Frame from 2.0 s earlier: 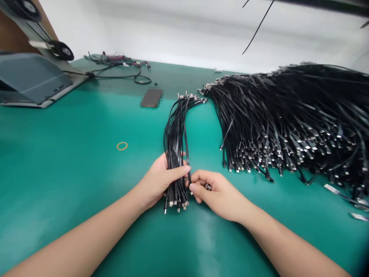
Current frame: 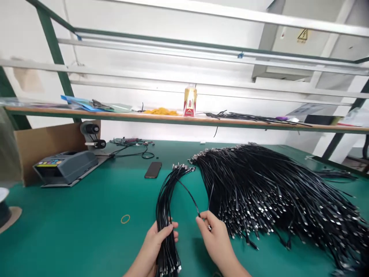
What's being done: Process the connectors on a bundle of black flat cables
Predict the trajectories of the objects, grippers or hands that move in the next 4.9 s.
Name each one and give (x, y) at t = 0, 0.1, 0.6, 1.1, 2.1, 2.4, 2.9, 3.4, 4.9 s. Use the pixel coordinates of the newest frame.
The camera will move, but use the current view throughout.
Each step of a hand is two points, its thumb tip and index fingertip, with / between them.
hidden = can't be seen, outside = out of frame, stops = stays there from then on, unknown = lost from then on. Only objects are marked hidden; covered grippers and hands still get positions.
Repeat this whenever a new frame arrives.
bundle of black flat cables: (164, 209) (161, 208) (165, 212) (168, 216) (163, 215) stops
metal nail clipper: (209, 228) (212, 228) (190, 272) (194, 263) (196, 266) (197, 267) (197, 269) (196, 263) (181, 253)
left hand: (176, 224)/(172, 221) (173, 221)/(170, 220) (176, 227)/(172, 221) (179, 231)/(177, 224) (174, 225)/(174, 222) (175, 227)/(175, 222) (176, 228)/(175, 223) (175, 226)/(174, 222) (173, 223)/(172, 221)
right hand: (197, 220)/(197, 228) (198, 217)/(200, 227) outside (179, 262)/(189, 270) (216, 236)/(213, 251) (185, 254)/(184, 263) (178, 273)/(183, 276) (178, 265)/(183, 271) (182, 259)/(177, 252)

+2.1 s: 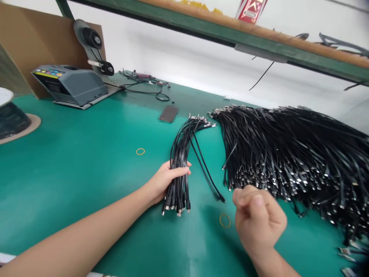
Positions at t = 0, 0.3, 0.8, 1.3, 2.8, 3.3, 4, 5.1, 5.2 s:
metal nail clipper: (209, 204) (209, 205) (210, 207) (211, 204) (195, 191) (193, 194) (194, 193) (204, 198) (205, 194)
right hand: (252, 193)/(242, 205) (198, 193)/(195, 198) (190, 205)/(194, 208) (192, 200)/(195, 204) (195, 196)/(191, 190) (195, 199)/(190, 193) (194, 195)/(190, 194) (187, 197)/(194, 203) (190, 194)/(195, 201)

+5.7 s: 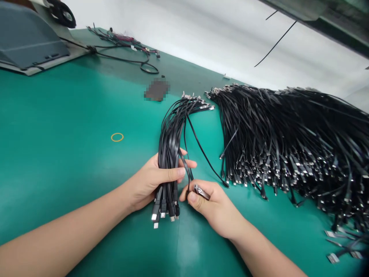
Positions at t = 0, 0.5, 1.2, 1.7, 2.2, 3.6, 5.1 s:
metal nail clipper: (202, 192) (202, 194) (204, 191) (208, 191) (249, 211) (200, 183) (188, 191)
left hand: (189, 171)/(185, 155) (192, 174)/(187, 159) (185, 171)/(180, 159) (187, 169)/(182, 160) (177, 161)/(178, 157) (189, 168)/(183, 160) (189, 169)/(183, 161)
right hand: (185, 193)/(182, 203) (183, 197)/(189, 207) (183, 197)/(187, 199) (191, 192)/(192, 194) (229, 205)/(226, 199) (197, 187)/(191, 185) (186, 192)/(183, 196)

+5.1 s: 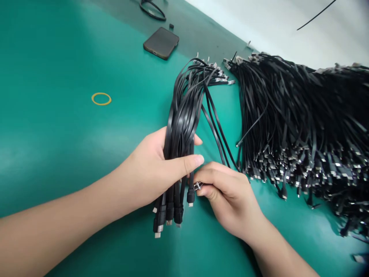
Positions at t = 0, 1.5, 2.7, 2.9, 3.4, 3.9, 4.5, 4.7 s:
bundle of black flat cables: (182, 131) (183, 129) (180, 127) (180, 127) (181, 127) (180, 127) (181, 122) (174, 113)
metal nail clipper: (199, 186) (228, 192) (204, 174) (202, 174) (202, 175) (202, 176) (201, 208) (229, 196)
left hand: (206, 157)/(196, 145) (212, 164)/(200, 140) (200, 156)/(193, 141) (198, 156)/(192, 142) (196, 156)/(193, 142) (197, 156)/(193, 143) (202, 156)/(192, 143) (205, 142)/(189, 133)
right hand: (197, 188)/(192, 193) (207, 191)/(200, 193) (204, 181)/(199, 173) (204, 180)/(198, 172) (203, 179)/(196, 173) (205, 178)/(198, 174) (205, 214)/(191, 203) (236, 208)/(222, 193)

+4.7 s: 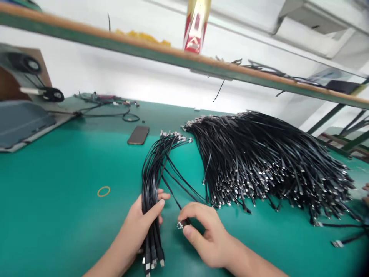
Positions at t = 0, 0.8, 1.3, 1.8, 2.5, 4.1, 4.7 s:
bundle of black flat cables: (151, 186) (158, 189) (162, 192) (160, 194) (161, 195) (160, 194) (159, 197)
metal nail clipper: (183, 224) (186, 222) (186, 224) (188, 228) (183, 231) hidden (180, 210)
left hand: (169, 197)/(164, 192) (171, 208)/(169, 193) (171, 207)/(174, 195) (166, 212)/(173, 201) (178, 219)/(172, 207) (179, 213)/(177, 205) (178, 218)/(174, 224)
right hand: (186, 229)/(180, 224) (175, 229)/(179, 223) (176, 230)/(179, 227) (174, 235)/(175, 232) (170, 239)/(175, 234) unknown

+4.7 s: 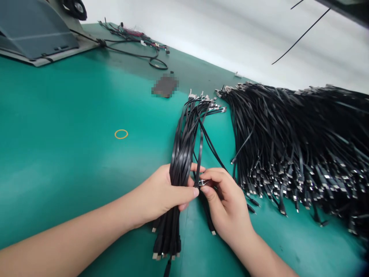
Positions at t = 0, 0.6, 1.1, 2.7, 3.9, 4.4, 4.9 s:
metal nail clipper: (204, 183) (207, 184) (215, 188) (206, 185) hidden hidden (209, 184)
left hand: (201, 192)/(195, 196) (203, 193)/(204, 172) (202, 198)/(199, 201) (204, 190)/(193, 187) unknown
right hand: (205, 185)/(201, 181) (209, 183)/(205, 183) (213, 191)/(206, 188) (209, 188)/(205, 180) unknown

